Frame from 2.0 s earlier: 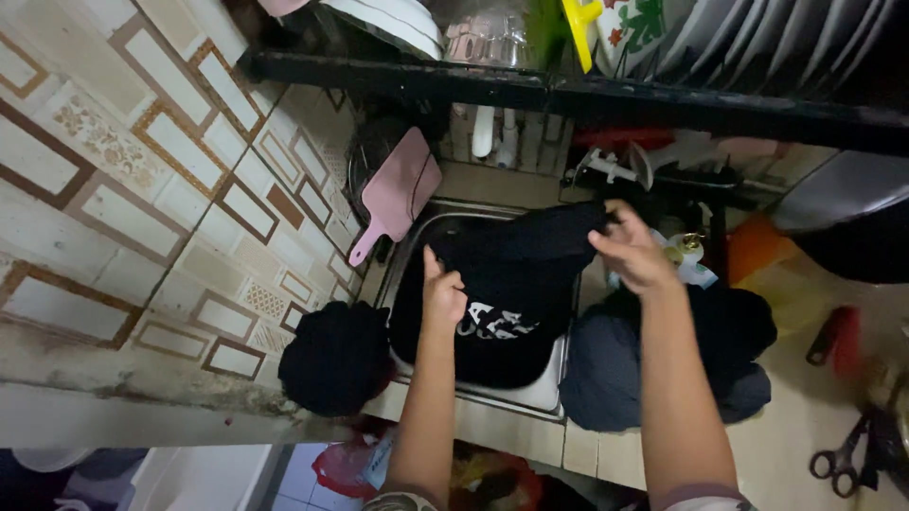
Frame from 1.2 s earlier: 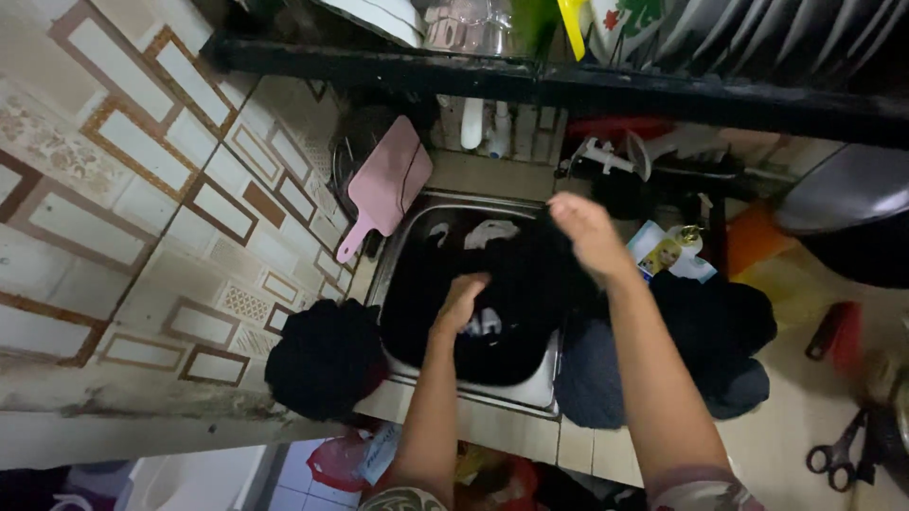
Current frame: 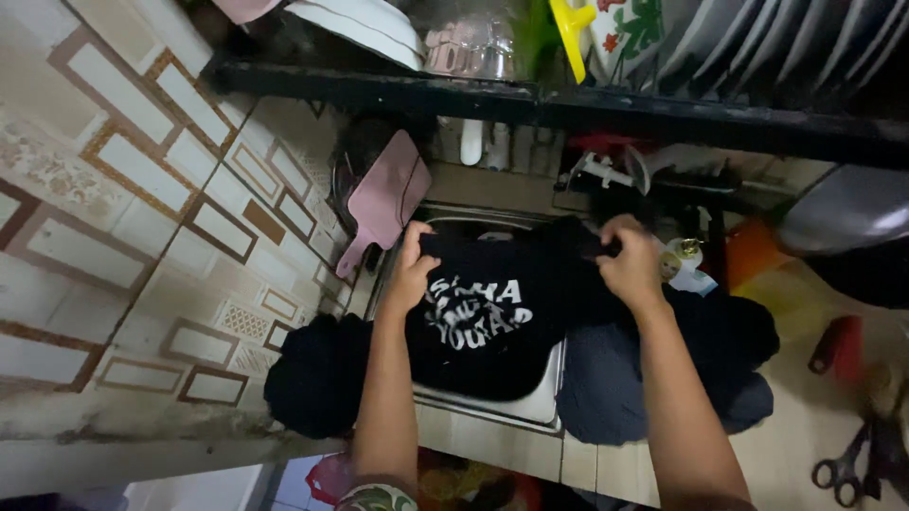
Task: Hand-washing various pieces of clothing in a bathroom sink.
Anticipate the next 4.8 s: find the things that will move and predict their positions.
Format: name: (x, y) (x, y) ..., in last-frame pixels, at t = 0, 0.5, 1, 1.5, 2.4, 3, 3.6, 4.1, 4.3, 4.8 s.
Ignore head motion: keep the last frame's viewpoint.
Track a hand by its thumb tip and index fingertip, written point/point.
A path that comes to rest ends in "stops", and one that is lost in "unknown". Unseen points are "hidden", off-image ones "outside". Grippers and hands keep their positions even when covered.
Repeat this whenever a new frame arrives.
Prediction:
black T-shirt with white lettering: (486, 305) (498, 296) (496, 317) (479, 332) stops
light blue detergent pouch: (685, 273) (685, 273) (685, 273) (760, 229) (609, 228) (467, 272) (540, 250) (538, 238) (529, 241) (571, 295)
left hand: (434, 258)/(427, 235) (466, 274)/(446, 244) (520, 268)/(496, 252) (633, 270)/(617, 233) (542, 253)/(539, 247) (501, 296)/(502, 280) (542, 256)/(546, 249) (525, 238)/(540, 232) (510, 243)/(528, 233) (552, 296)/(558, 281)
right hand: (598, 257)/(605, 238) (616, 232)/(616, 203) (536, 268)/(526, 243) (668, 268)/(686, 251) (569, 259)/(630, 235) (509, 292)/(510, 262) (564, 264)/(568, 239) (559, 248)/(571, 225) (552, 247)/(562, 215) (599, 291)/(592, 268)

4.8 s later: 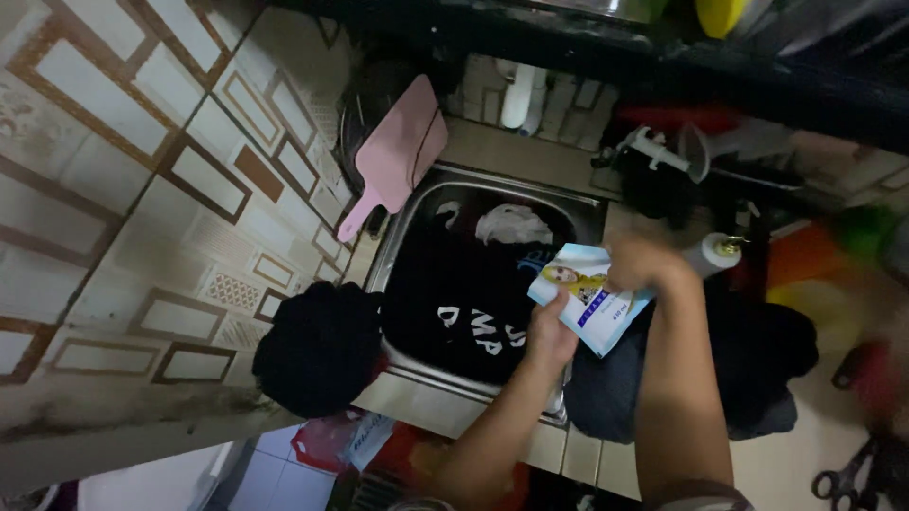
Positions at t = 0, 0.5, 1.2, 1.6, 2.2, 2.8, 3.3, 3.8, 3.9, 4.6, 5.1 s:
black T-shirt with white lettering: (476, 312) (476, 312) (476, 312) (476, 312) (501, 313) (500, 304) (493, 303) (493, 297) (493, 295) (510, 280) (512, 251)
light blue detergent pouch: (588, 295) (587, 291) (700, 283) (686, 269) (698, 265) stops
left hand: (563, 289)/(570, 272) (561, 277)/(564, 271) (672, 265)/(670, 260) (667, 267)/(657, 235) (502, 291)/(508, 289) (493, 268)/(478, 248) (486, 266)/(466, 248) (465, 219)/(460, 213) (451, 216)/(451, 214) (481, 184)/(466, 192) (480, 153)/(471, 154)
right hand: (614, 290)/(609, 263) (615, 304)/(619, 287) (749, 294)/(771, 292) (758, 287)/(790, 277) (528, 325)/(533, 277) (546, 308)/(545, 258) (554, 274)/(563, 257) (555, 296)/(565, 257) (569, 281)/(575, 253) (516, 156)/(526, 136) (549, 94)/(539, 109)

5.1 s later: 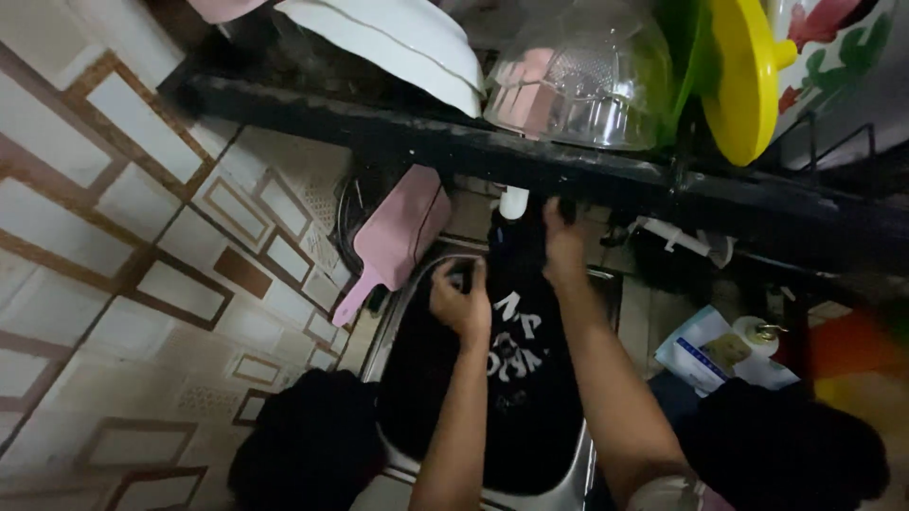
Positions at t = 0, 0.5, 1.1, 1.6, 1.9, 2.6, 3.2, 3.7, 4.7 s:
black T-shirt with white lettering: (514, 341) (506, 349) (514, 333) (511, 337) (513, 337) (514, 345) (503, 350) (499, 328) (499, 392)
left hand: (476, 252)/(468, 248) (471, 265)/(476, 255) (492, 296)/(480, 287) (496, 293)/(493, 285) (501, 309)/(496, 298) (451, 268)/(471, 265) (489, 293)/(498, 288) (462, 273)/(476, 266) (467, 308)/(490, 307)
right hand: (545, 194)/(537, 202) (469, 248)/(488, 249) (514, 224)/(515, 212) (503, 271)/(515, 255) (517, 261)/(524, 254) (496, 286)/(503, 288) (484, 307)/(498, 325) (512, 217)/(499, 222) (475, 306)/(492, 323)

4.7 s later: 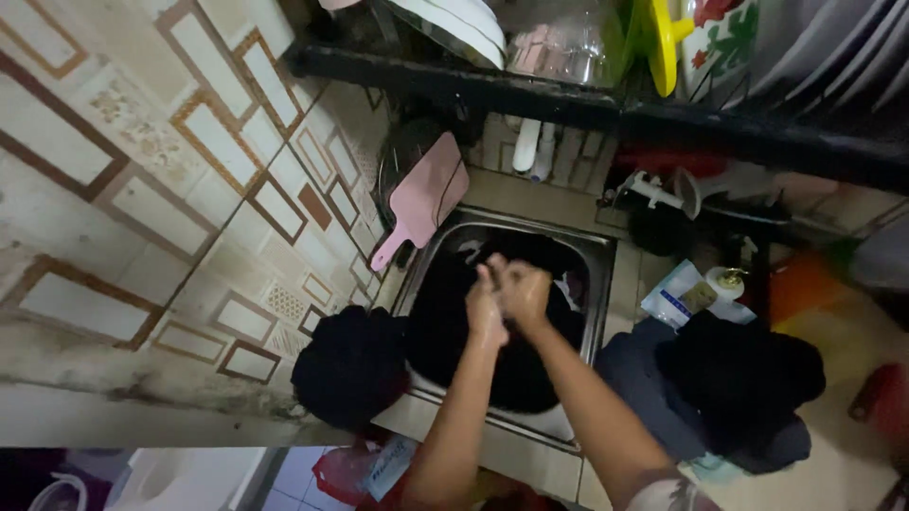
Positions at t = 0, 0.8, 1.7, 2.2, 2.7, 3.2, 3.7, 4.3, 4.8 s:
black T-shirt with white lettering: (511, 341) (511, 314) (515, 340) (511, 324) (504, 340) (522, 330) (511, 337) (503, 315) (506, 323)
left hand: (480, 268)/(501, 268) (515, 247)/(472, 209) (500, 241)/(515, 256) (529, 293)/(527, 278) (479, 255)/(506, 248) (499, 268)/(517, 263) (499, 261)/(522, 269) (451, 258)/(485, 256) (450, 271)/(475, 261)
right hand: (488, 259)/(504, 276) (539, 266)/(532, 248) (504, 276)/(519, 277) (539, 283)/(537, 261) (491, 299)/(501, 283) (495, 254)/(507, 264) (494, 274)/(509, 283) (527, 312)/(520, 265) (525, 268)/(533, 248)

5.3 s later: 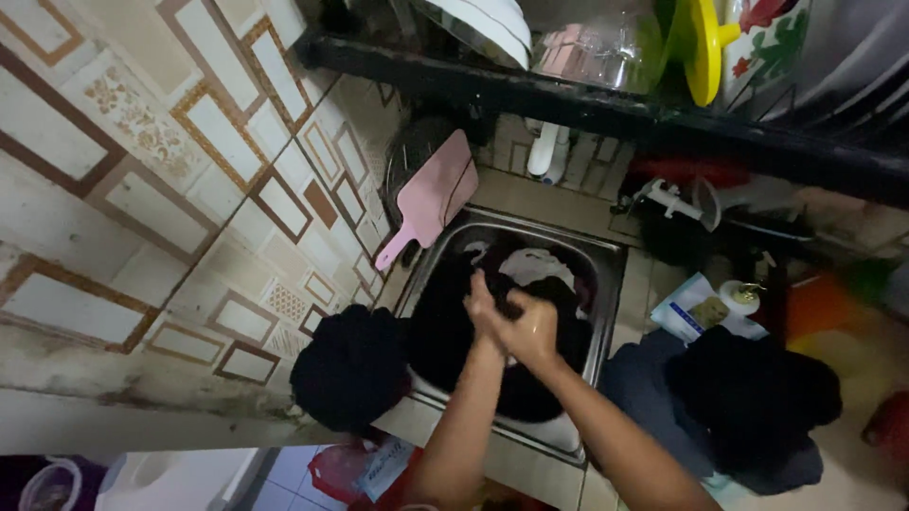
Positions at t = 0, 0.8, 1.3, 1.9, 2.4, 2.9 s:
black T-shirt with white lettering: (514, 341) (514, 328) (521, 324) (514, 317) (511, 331) (522, 321)
left hand: (477, 272)/(502, 275) (526, 274)/(493, 240) (488, 280)/(495, 256) (470, 260)/(497, 257) (493, 278)/(520, 274) (501, 286)/(521, 282)
right hand: (494, 288)/(511, 289) (523, 240)/(524, 248) (562, 260)/(568, 251) (534, 289)/(535, 266) (510, 259)/(516, 266) (539, 237)/(531, 246)

